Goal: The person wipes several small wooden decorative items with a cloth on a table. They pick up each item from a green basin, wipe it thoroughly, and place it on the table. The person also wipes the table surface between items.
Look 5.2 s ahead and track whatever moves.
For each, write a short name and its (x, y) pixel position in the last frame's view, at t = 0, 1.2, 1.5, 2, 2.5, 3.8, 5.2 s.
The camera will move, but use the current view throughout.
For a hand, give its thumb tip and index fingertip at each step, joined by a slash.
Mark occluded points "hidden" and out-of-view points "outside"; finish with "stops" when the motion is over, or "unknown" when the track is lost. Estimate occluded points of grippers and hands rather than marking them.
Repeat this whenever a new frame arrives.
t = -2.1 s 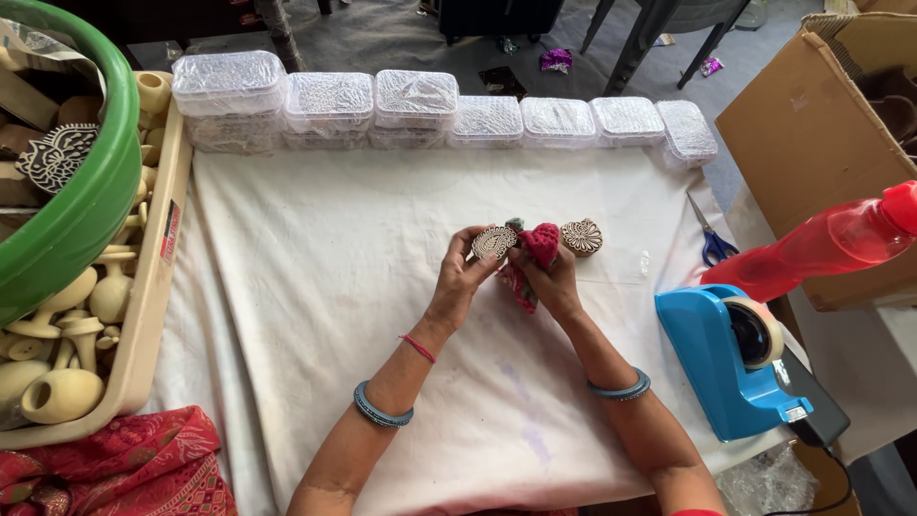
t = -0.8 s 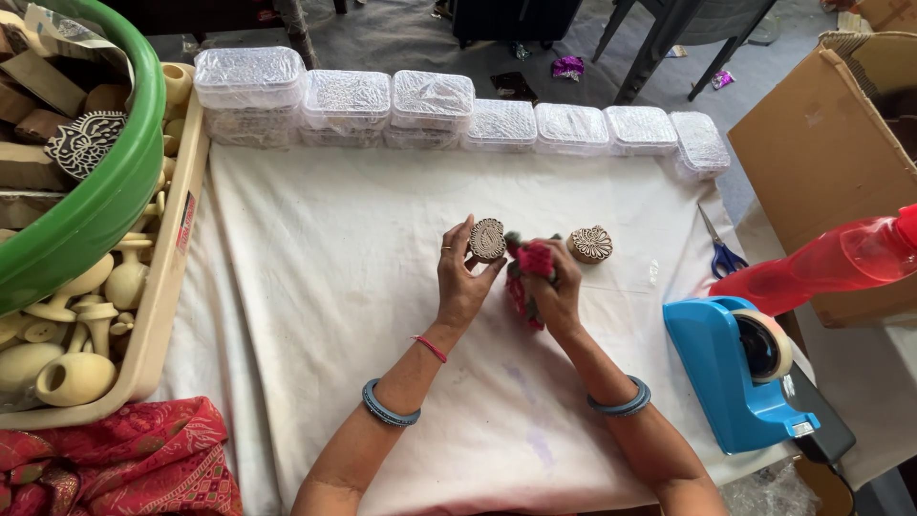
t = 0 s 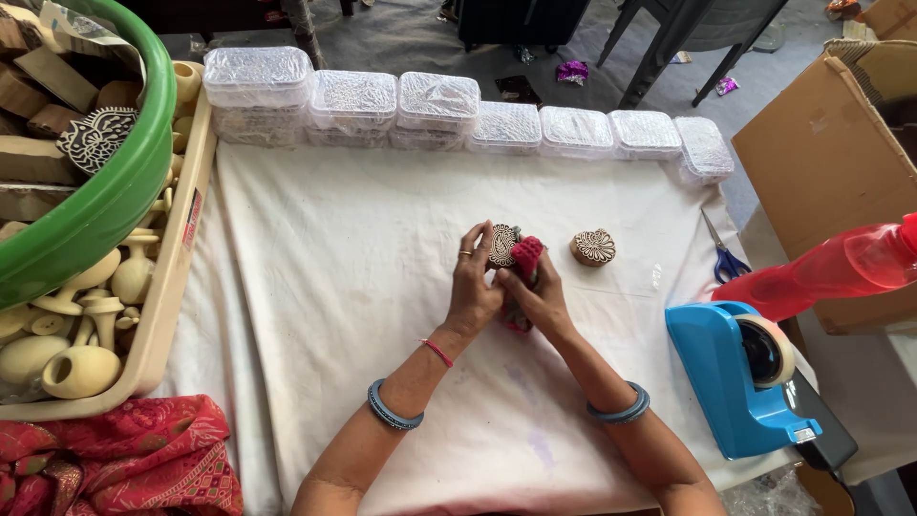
wooden printing block with paisley pattern: (502, 245) (487, 244) (489, 244) (499, 253) (501, 274) (497, 252) (498, 251)
red and green wiping cloth: (524, 267) (522, 278) (539, 267) (498, 276) (534, 264) (529, 263) (510, 281)
left hand: (500, 272)/(491, 219) (501, 259)/(485, 227) (497, 265)/(484, 237) (489, 295)/(486, 223) (511, 299)/(493, 252) (511, 267)/(486, 237) (516, 279)/(500, 231)
right hand: (508, 268)/(516, 241) (512, 270)/(511, 252) (537, 256)/(539, 242) (506, 296)/(498, 266) (531, 254)/(534, 238) (515, 269)/(520, 243) (515, 284)/(499, 260)

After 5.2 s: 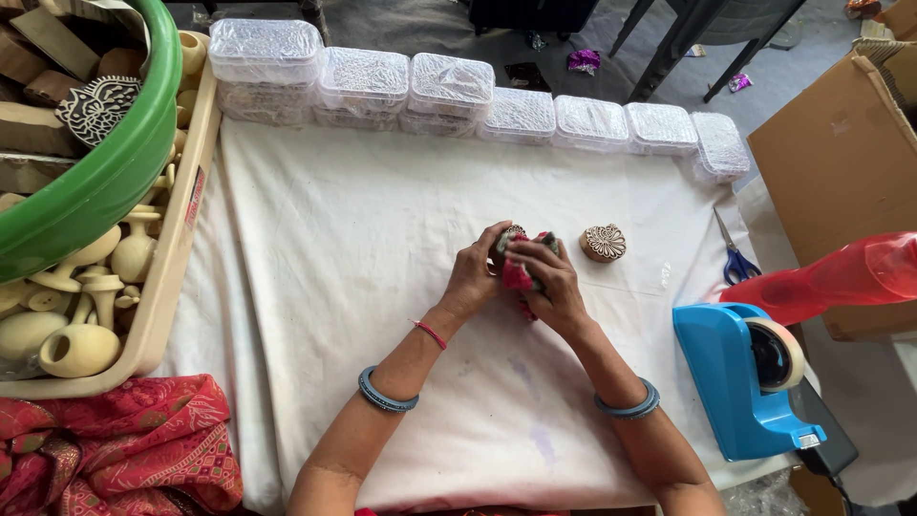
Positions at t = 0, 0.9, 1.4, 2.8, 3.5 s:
wooden printing block with paisley pattern: (509, 241) (485, 240) (493, 243) (500, 243) (505, 238)
red and green wiping cloth: (520, 272) (499, 284) (503, 278) (524, 282) (528, 269)
left hand: (526, 270)/(512, 221) (459, 220)/(494, 247) (471, 226)/(503, 258) (495, 234)/(504, 224) (498, 241)/(498, 222)
right hand: (524, 276)/(510, 251) (507, 293)/(493, 264) (518, 286)/(503, 255) (515, 263)/(510, 261) (513, 263)/(528, 232)

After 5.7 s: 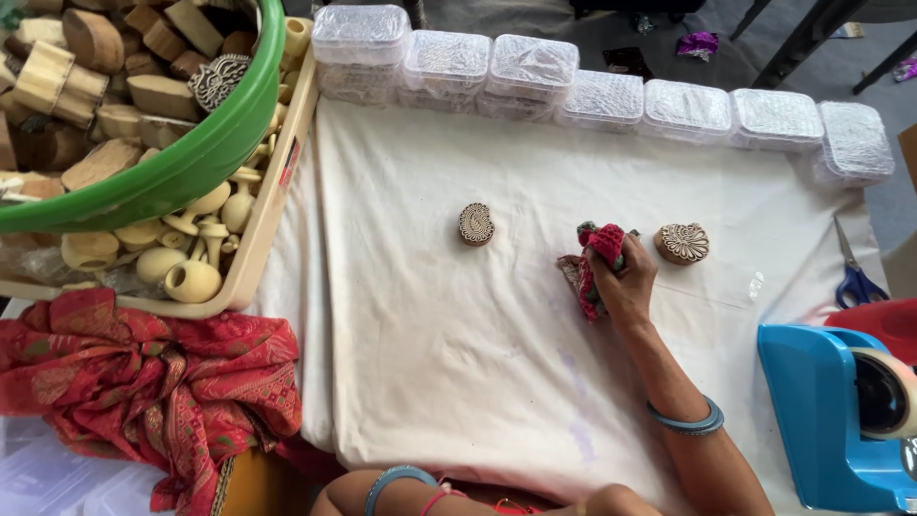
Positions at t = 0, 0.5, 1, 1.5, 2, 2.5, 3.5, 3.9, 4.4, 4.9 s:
wooden printing block with flower pattern: (682, 244) (682, 244) (682, 244) (627, 245) (544, 242) stops
red and green wiping cloth: (596, 262) (599, 257) (705, 236) (649, 245) (559, 270) (560, 269) (585, 267) (555, 272) (546, 290) (568, 286)
right hand: (591, 250)/(597, 237) (594, 245)/(602, 233) (706, 219)/(716, 214) (618, 246)/(647, 226) (556, 283)/(555, 245) (568, 280)/(557, 243) (560, 261)/(575, 241) (551, 281)/(554, 236) (540, 300)/(538, 284) (553, 290)/(547, 274)

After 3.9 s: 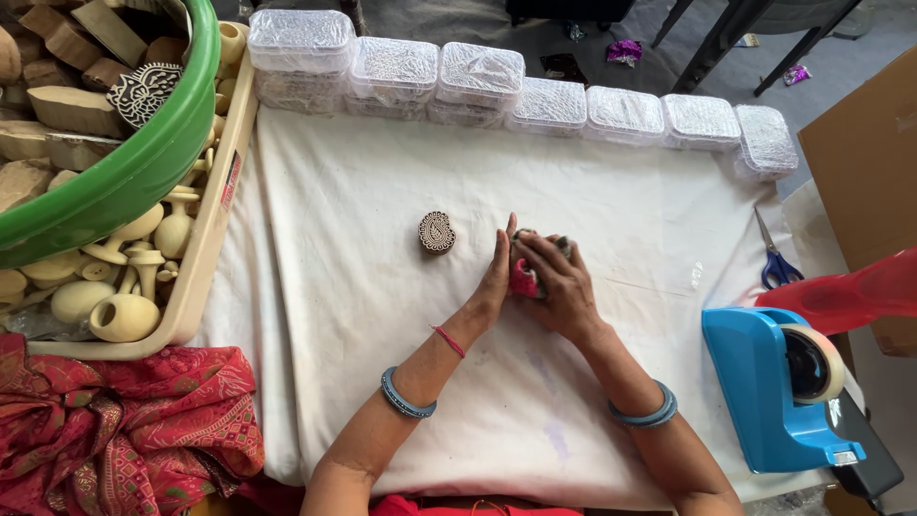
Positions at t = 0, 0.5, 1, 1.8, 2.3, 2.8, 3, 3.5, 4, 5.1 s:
wooden printing block with flower pattern: (521, 247) (524, 252) (522, 248) (519, 249) (525, 257) (529, 248) (537, 243) (546, 236) (529, 236) (527, 249)
red and green wiping cloth: (526, 277) (517, 295) (539, 290) (539, 269) (547, 266) (561, 268) (566, 266) (552, 287) (576, 274) (539, 277)
left hand: (496, 229)/(513, 215) (503, 232)/(519, 220) (508, 231)/(521, 222) (518, 242)/(519, 220) (519, 251)/(525, 210) (528, 241)/(530, 228) (526, 244)/(526, 235) (539, 249)/(527, 236) (529, 245)/(519, 227) (533, 261)/(527, 240)
right hand: (522, 286)/(523, 241) (512, 306)/(509, 289) (524, 295)/(518, 279) (536, 284)/(531, 230) (520, 289)/(533, 226) (540, 271)/(553, 221) (549, 260)/(562, 218) (556, 247)/(546, 250) (565, 245)/(564, 239) (538, 272)/(529, 246)

